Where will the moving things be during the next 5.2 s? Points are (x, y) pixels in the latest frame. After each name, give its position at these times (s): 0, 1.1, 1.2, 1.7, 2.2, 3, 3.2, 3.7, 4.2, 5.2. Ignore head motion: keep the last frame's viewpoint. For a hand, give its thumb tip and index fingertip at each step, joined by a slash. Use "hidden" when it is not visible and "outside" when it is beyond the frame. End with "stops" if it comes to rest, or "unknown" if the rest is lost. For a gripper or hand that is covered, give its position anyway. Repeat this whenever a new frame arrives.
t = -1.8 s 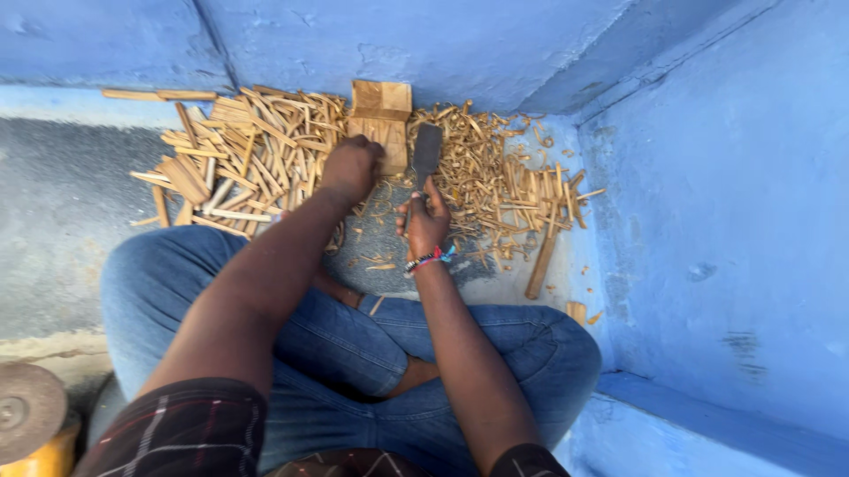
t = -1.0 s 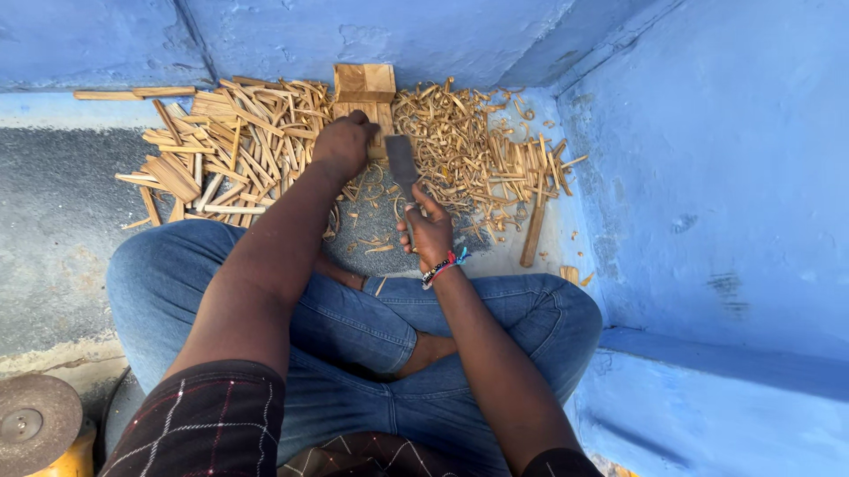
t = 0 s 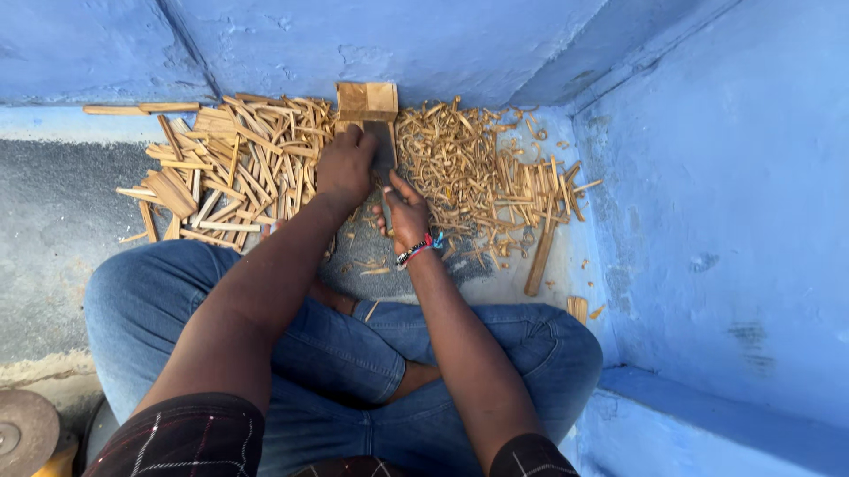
wide flat chisel: (385, 170) (424, 169) (429, 173) (430, 170) (422, 173) (417, 170) (415, 174) (411, 174) (404, 181) (384, 212)
short wooden stick: hidden (359, 189) (359, 189) hidden hidden (403, 147) (404, 146) (378, 143) (372, 139) (371, 145)
left hand: (366, 163)/(371, 144) (336, 133)/(340, 128) (325, 124)/(319, 119) (362, 200)/(367, 196) (366, 193)/(370, 184) (396, 143)/(398, 133) (402, 149)/(403, 140) (378, 158)/(368, 146) (372, 139)/(362, 135) (366, 195)/(370, 162)
right hand: (385, 187)/(391, 169) (418, 196)/(429, 177) (420, 196)/(431, 178) (421, 195)/(434, 179) (415, 193)/(427, 177) (409, 192)/(422, 176) (407, 194)/(418, 177) (405, 196)/(417, 179) (399, 205)/(411, 185) (383, 233)/(389, 214)

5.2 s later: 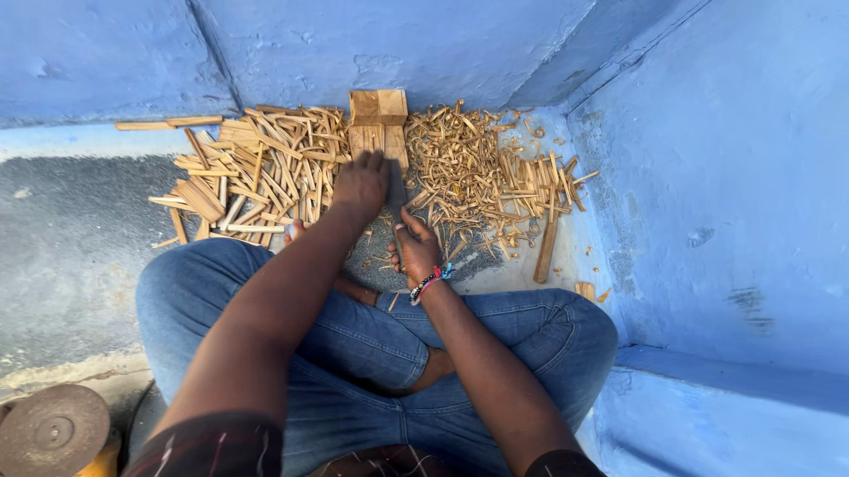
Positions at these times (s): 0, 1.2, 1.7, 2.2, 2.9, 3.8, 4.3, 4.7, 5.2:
wide flat chisel: (395, 204) (391, 182) (394, 194) (397, 182) (401, 169) (473, 120) (462, 167) (431, 188) (397, 171)
short wooden stick: (382, 140) (382, 133) (382, 133) (382, 133) hidden hidden (409, 135) (436, 140) (468, 165)
left hand: (378, 189)/(380, 158) (391, 180)/(391, 150) (395, 192)/(391, 161) (394, 176)/(392, 146) (400, 178)/(398, 150) (398, 156)/(383, 127) (405, 133)/(420, 128) (434, 149)/(443, 137) (467, 183)/(457, 176)
right hand: (396, 224)/(400, 206) (396, 205)/(394, 194) (397, 214)/(395, 202) (399, 196)/(399, 188) (401, 184)/(400, 176) (466, 159)/(480, 135) (454, 195)/(470, 171) (431, 215)/(438, 192) (397, 212)/(404, 190)

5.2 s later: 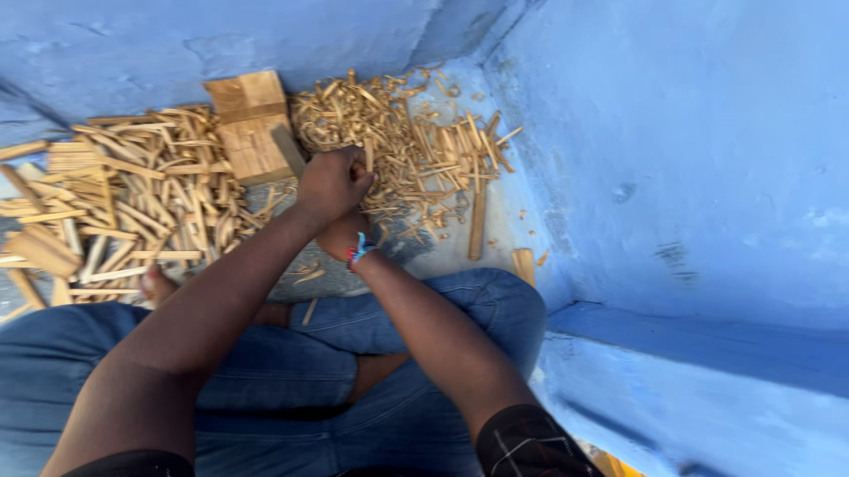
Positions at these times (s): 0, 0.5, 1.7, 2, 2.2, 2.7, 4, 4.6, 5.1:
wide flat chisel: (302, 172) (305, 190) (300, 163) (292, 163) (292, 161) (293, 162) (299, 168) (296, 175) (306, 170)
short wooden stick: (369, 156) (432, 166) hidden hidden hidden hidden hidden hidden hidden
flat wooden strip: hidden hidden hidden hidden hidden hidden (101, 167) (93, 145) (263, 207)
left hand: (373, 177)/(361, 171) (436, 172)/(422, 154) (6, 179)/outside outside (4, 166)/outside (56, 205)/(45, 192) (106, 172)/(79, 176) (114, 147)/(87, 125) (202, 189)/(203, 181)
right hand: (314, 217)/(317, 191) (307, 212)/(317, 196) (305, 200)/(312, 184) (295, 198)/(303, 179) (295, 197)/(304, 176) (298, 198)/(309, 176) (300, 204)/(306, 191) (297, 209)/(304, 188) (305, 199)/(309, 189)

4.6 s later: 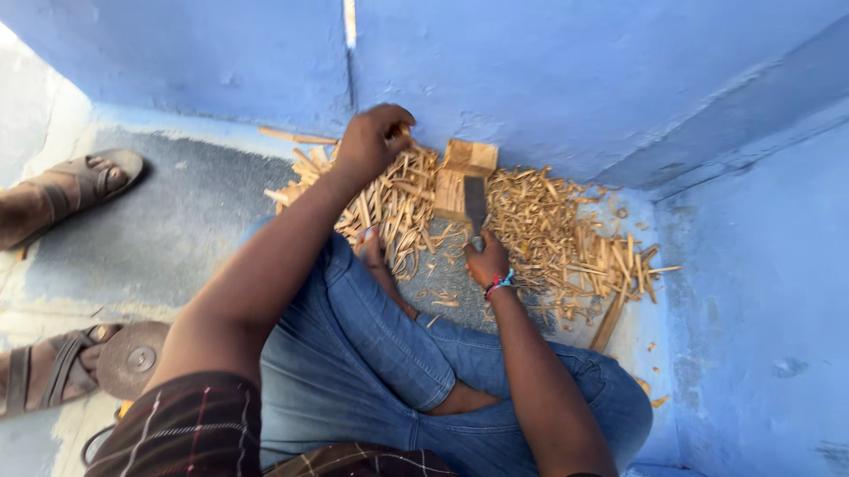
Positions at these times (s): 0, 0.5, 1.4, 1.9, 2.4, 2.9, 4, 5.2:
wide flat chisel: (476, 219) (485, 220) (500, 227) (505, 216) (495, 207) (490, 208) (488, 214) (491, 216)
flat wooden strip: (402, 133) (495, 205) (534, 186) hidden hidden hidden hidden hidden
short wooden stick: hidden hidden hidden hidden hidden hidden (370, 165) (422, 157)
left hand: (410, 139)/(408, 121) (474, 173)/(473, 170) (528, 192)/(544, 168) (458, 164)/(465, 164) (359, 169)/(357, 160) (368, 192)/(361, 189) (373, 153)/(379, 151) (425, 132)/(428, 129)
right hand: (464, 243)/(474, 232) (472, 239)/(477, 234) (486, 244)/(493, 237) (485, 238)/(495, 234) (473, 233)/(483, 228) (473, 233)/(479, 228) (471, 239)/(477, 235) (472, 240)/(480, 235)

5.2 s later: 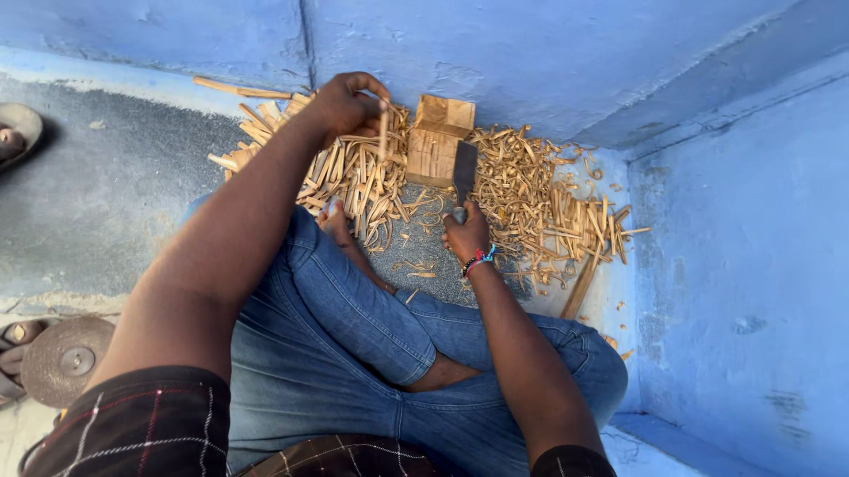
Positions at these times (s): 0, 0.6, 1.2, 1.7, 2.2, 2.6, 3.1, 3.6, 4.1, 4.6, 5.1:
wide flat chisel: (462, 188) (480, 196) (466, 202) (452, 206) (450, 224) (433, 222) (435, 200) (444, 186) (467, 219) (455, 215) (452, 213)
short wooden stick: (383, 133) (458, 132) (436, 151) (435, 149) (434, 152) (434, 152) (434, 152) (436, 150) (438, 148) (430, 156) (442, 156)
left hand: (384, 105)/(387, 100) (450, 133)/(460, 122) (426, 173)/(438, 168) (430, 182)/(434, 166) (450, 193)/(459, 187) (468, 245)/(463, 244) (469, 220)/(466, 221) (469, 136)/(460, 150) (433, 178)/(440, 172) (421, 181)/(424, 177) (429, 178)/(431, 174)
right hand: (443, 215)/(451, 209) (463, 215)/(465, 210) (446, 227)/(449, 221) (435, 231)/(445, 220) (431, 252)/(458, 225) (419, 259)/(419, 265) (419, 235)/(421, 234) (432, 206)/(442, 185) (452, 238)/(472, 220) (444, 238)/(461, 220) (440, 238)/(458, 218)

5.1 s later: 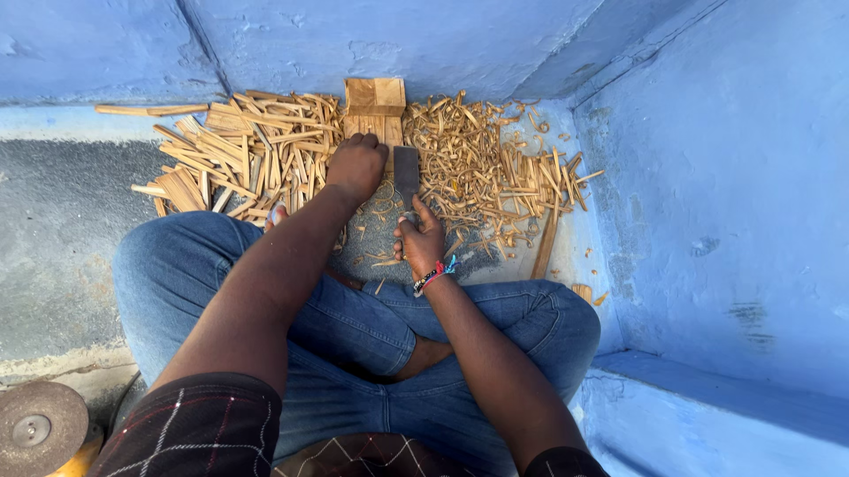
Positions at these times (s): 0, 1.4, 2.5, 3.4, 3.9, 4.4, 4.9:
wide flat chisel: (407, 192) (388, 178) (446, 180) (421, 175) (426, 180) (423, 183) (405, 197)
left hand: (377, 160)/(379, 155) (425, 187)/(426, 189) (393, 144)/(379, 114) (376, 128)/(388, 129) (392, 155)/(391, 147) (398, 148)/(401, 136) (446, 199)/(438, 204)
right hand: (399, 220)/(415, 196) (383, 210)/(382, 215) (437, 202)/(449, 184) (413, 205)/(427, 181) (417, 206)/(431, 182) (417, 212)/(429, 187) (402, 235)/(401, 234)

